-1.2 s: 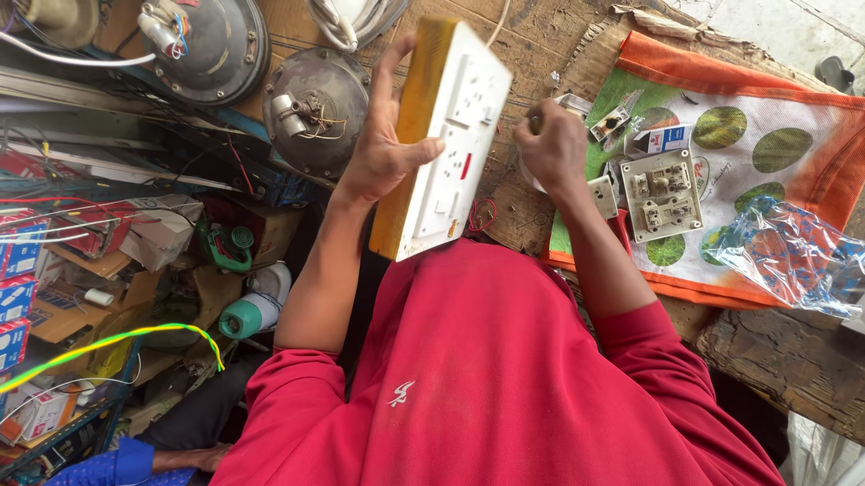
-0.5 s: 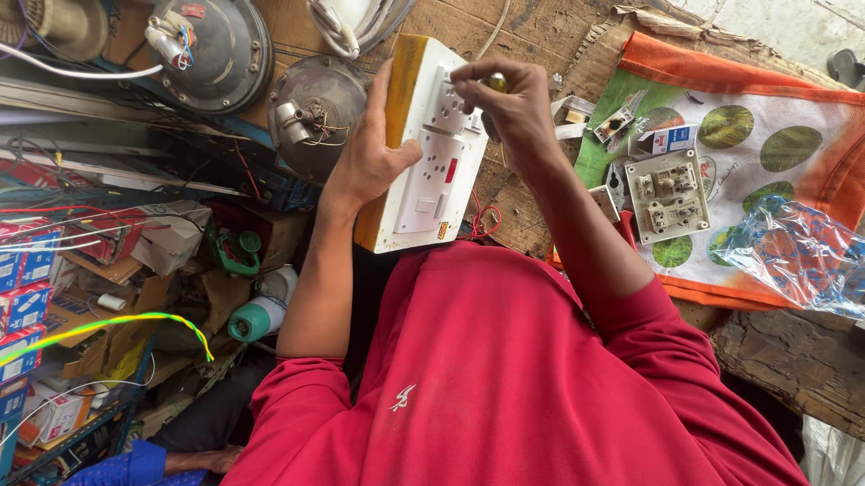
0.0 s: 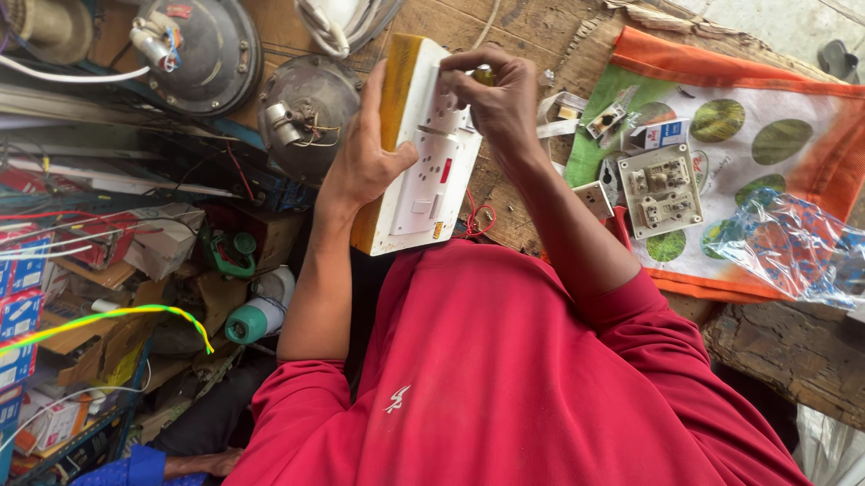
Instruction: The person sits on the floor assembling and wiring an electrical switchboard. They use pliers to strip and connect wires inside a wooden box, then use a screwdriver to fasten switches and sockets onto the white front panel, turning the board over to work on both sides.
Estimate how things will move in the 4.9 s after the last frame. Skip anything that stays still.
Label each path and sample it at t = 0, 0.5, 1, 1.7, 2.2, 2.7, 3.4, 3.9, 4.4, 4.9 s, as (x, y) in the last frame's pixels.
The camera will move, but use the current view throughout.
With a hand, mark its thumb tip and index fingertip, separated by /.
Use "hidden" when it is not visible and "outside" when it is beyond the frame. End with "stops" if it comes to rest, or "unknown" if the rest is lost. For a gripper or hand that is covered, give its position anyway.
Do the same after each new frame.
white switchboard with wooden box: (423, 146) (427, 152) (426, 151) (423, 151) (425, 150) (424, 153) (416, 157) (424, 163) (426, 166) (418, 159)
yellow-handled screwdriver: (482, 77) (498, 67) (477, 108) (490, 99) (491, 76) (486, 65) (482, 117) (486, 98) (490, 123) (501, 122)
left hand: (409, 147)/(378, 57) (414, 151)/(384, 61) (420, 153)/(391, 60) (413, 152)/(385, 62) (408, 154)/(389, 62) (406, 161)/(389, 68) (396, 159)/(385, 73) (408, 162)/(393, 76) (416, 163)/(399, 76) (387, 147)/(374, 75)
right hand: (447, 76)/(444, 63) (453, 84)/(454, 73) (452, 86)/(457, 87) (453, 96)/(453, 84) (448, 97)/(455, 84) (447, 105)/(449, 53) (436, 129)/(442, 80) (459, 101)/(460, 100) (459, 110)/(459, 96) (464, 108)/(465, 100)

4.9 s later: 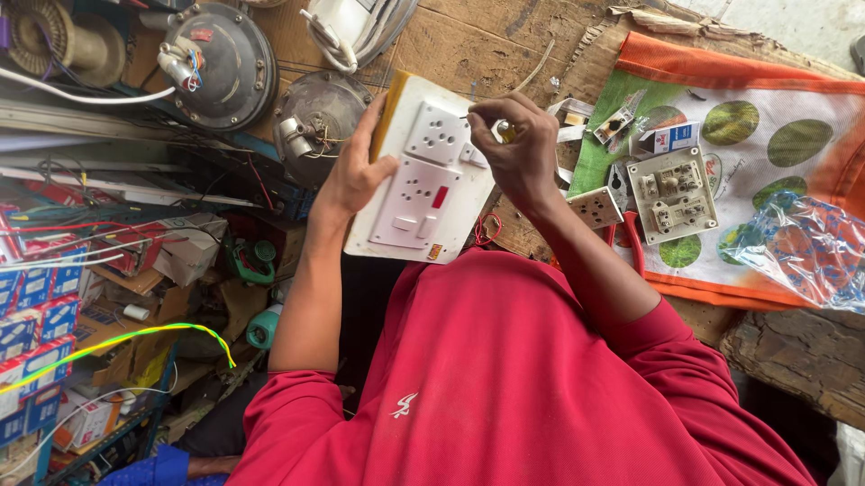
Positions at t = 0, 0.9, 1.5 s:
yellow-handled screwdriver: (507, 132) (482, 137) (480, 132)
left hand: (395, 159)/(383, 89) (425, 153)/(388, 88) (424, 133)/(407, 96)
right hand: (470, 119)/(471, 112) (447, 122)/(450, 114) (451, 123)/(449, 113)

